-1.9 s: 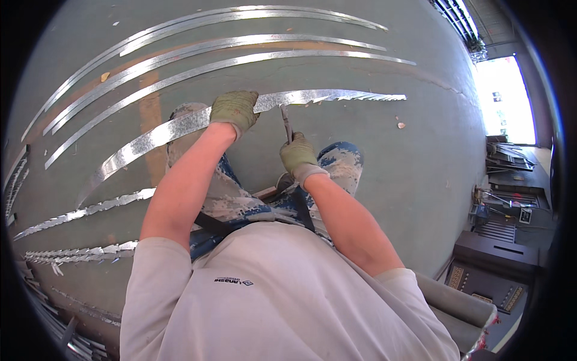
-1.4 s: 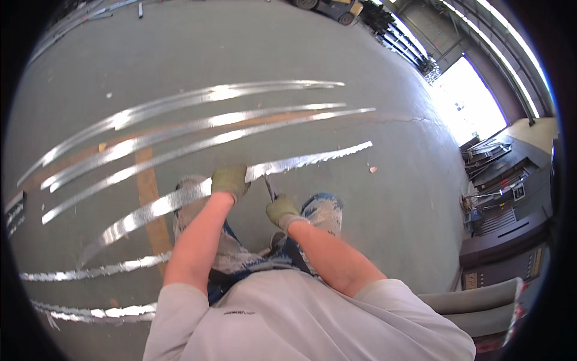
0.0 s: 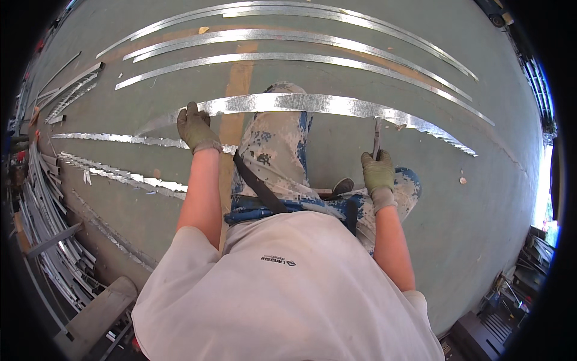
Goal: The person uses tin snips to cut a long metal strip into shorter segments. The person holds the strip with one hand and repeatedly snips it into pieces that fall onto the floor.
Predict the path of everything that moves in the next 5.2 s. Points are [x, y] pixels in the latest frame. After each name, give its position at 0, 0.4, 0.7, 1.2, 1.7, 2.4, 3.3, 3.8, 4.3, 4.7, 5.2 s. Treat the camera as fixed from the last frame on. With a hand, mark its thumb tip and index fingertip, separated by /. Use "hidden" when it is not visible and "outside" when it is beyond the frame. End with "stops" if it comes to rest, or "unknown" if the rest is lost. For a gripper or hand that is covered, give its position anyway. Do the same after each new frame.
long notched galvanized metal strip: [302, 103] [293, 101] [290, 101] [287, 95] [310, 105] [326, 106] [337, 111] stops
tin snips: [377, 144] [375, 143] [381, 143] [384, 145] [390, 151] [384, 153] [348, 157] [343, 147] stops
left hand: [191, 104]/[188, 106] [187, 110]/[196, 105] [189, 99]/[196, 93] [188, 89]/[195, 82] [213, 91]/[218, 88] [250, 108]/[239, 94] [324, 117]/[328, 97] stops
right hand: [366, 152]/[372, 154] [367, 154]/[374, 155] [369, 154]/[374, 156] [372, 157]/[376, 159] [381, 161]/[387, 160] [375, 161]/[379, 159] [342, 163]/[336, 163] [338, 154]/[331, 155] [337, 154]/[331, 153] [336, 151]/[328, 156] [339, 152]/[327, 162]

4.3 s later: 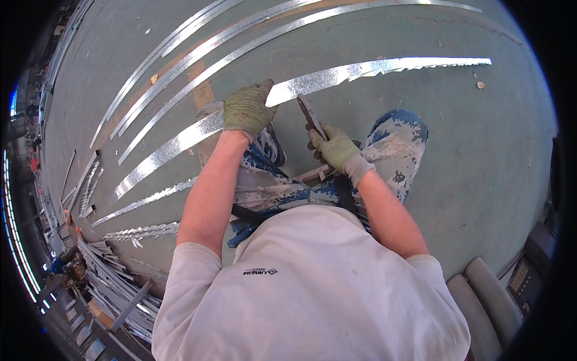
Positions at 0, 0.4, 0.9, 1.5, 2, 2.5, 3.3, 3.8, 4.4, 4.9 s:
long notched galvanized metal strip: [284, 91] [285, 91] [282, 92] [277, 93] [283, 87] [282, 89] [286, 87] [289, 88] [289, 86] [299, 86]
tin snips: [313, 121] [311, 121] [309, 122] [308, 122] [315, 121] [315, 116] [318, 115] [321, 118] [321, 115] [332, 112]
left hand: [274, 105]/[270, 83] [274, 105]/[269, 83] [271, 105]/[268, 86] [266, 107]/[263, 86] [273, 98]/[269, 82] [273, 100]/[270, 83] [280, 100]/[272, 84] [278, 100]/[276, 82] [277, 100]/[274, 84] [281, 97]/[284, 85]
right hand: [309, 132]/[307, 132] [306, 130]/[306, 137] [306, 132]/[302, 146] [311, 128]/[294, 143] [308, 128]/[302, 133] [308, 126]/[305, 134] [305, 129]/[306, 130] [311, 132]/[310, 127] [311, 131]/[311, 132] [334, 129]/[339, 123]

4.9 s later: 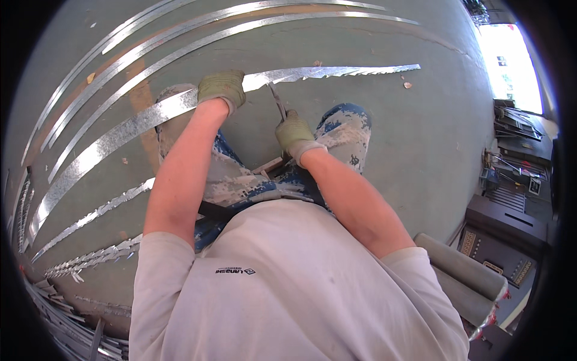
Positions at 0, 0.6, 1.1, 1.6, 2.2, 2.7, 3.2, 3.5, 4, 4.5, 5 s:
long notched galvanized metal strip: [253, 81] [248, 80] [244, 79] [203, 95] [222, 76] [249, 71] [241, 79] [239, 84] [236, 87] stops
tin snips: [280, 107] [271, 107] [270, 108] [277, 107] [308, 92] [316, 88] [312, 103] [270, 117] [261, 119] [257, 117] [254, 119]
left hand: [235, 91]/[237, 80] [231, 90]/[233, 76] [251, 83]/[247, 54] [168, 107]/[147, 81] [196, 89]/[175, 81] [247, 91]/[232, 62] [235, 93]/[227, 75] [236, 95]/[229, 79] [234, 100]/[226, 81] stops
right hand: [283, 123]/[286, 118] [274, 120]/[277, 116] [270, 126]/[274, 120] [278, 123]/[282, 116] [306, 105]/[309, 101] [312, 100]/[317, 100] [307, 112]/[307, 114] [269, 127]/[264, 131] [260, 130]/[256, 133] [257, 127]/[252, 133] [254, 127]/[252, 137]

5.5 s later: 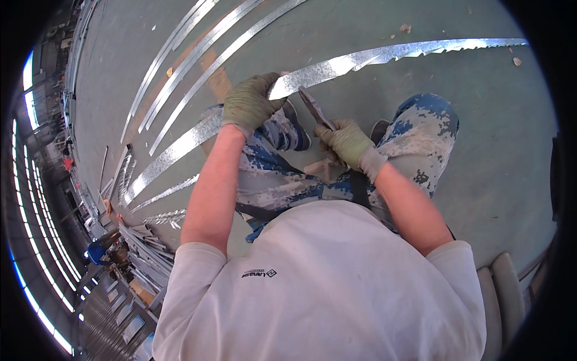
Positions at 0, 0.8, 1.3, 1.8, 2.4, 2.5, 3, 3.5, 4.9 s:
long notched galvanized metal strip: [282, 87] [282, 86] [285, 79] [286, 78] [287, 78] [287, 79] [291, 78] [301, 69] [303, 70]
tin snips: [317, 113] [315, 115] [319, 113] [320, 108] [323, 107] [323, 108] [328, 101] [344, 89] [377, 79]
left hand: [284, 101]/[276, 77] [280, 100]/[273, 78] [283, 93]/[276, 73] [282, 93]/[276, 70] [286, 92]/[277, 70] [288, 91]/[279, 73] [289, 92]/[284, 72] [300, 83]/[297, 68] [302, 88]/[290, 65]
right hand: [314, 128]/[318, 140] [319, 122]/[305, 140] [312, 125]/[311, 140] [313, 118]/[311, 128] [312, 122]/[314, 125] [311, 125]/[313, 125] [319, 122]/[322, 122] [350, 111]/[356, 102] [375, 94]/[385, 90]

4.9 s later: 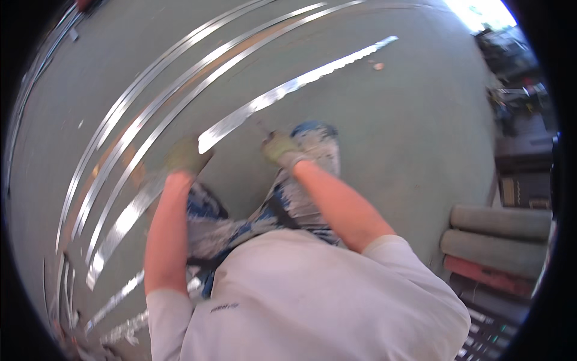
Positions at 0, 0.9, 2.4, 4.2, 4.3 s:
long notched galvanized metal strip: [209, 138] [200, 152] [194, 156] stops
tin snips: [265, 131] [260, 148] [229, 168] stops
left hand: [211, 152]/[199, 137] [195, 165]/[190, 152] [194, 168]/[186, 155] [191, 162]/[185, 152] [191, 162]/[185, 152]
right hand: [266, 142]/[274, 138] [263, 162]/[267, 157] [230, 179]/[233, 187] [226, 176]/[224, 182] [226, 176]/[224, 182]

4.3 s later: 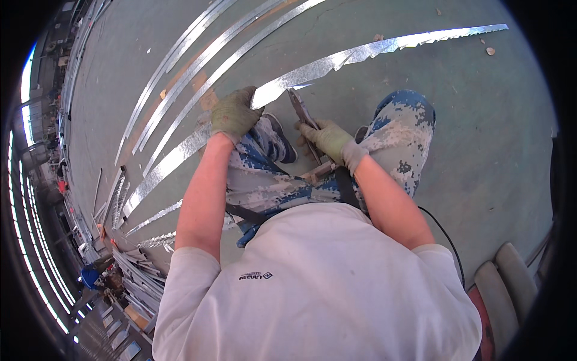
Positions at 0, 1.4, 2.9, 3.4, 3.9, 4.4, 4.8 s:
long notched galvanized metal strip: [266, 94] [283, 86] [283, 89] [273, 96] stops
tin snips: [305, 116] [321, 100] [353, 90] [352, 91] [308, 120] [304, 119] [304, 117]
left hand: [261, 104]/[256, 91] [270, 98]/[271, 88] [279, 108]/[269, 91] [268, 108]/[264, 94] stops
right hand: [298, 126]/[296, 129] [326, 120]/[334, 111] [356, 105]/[364, 98] [354, 110]/[362, 104] [306, 131]/[307, 131] [302, 131]/[302, 130] [300, 128]/[303, 134]

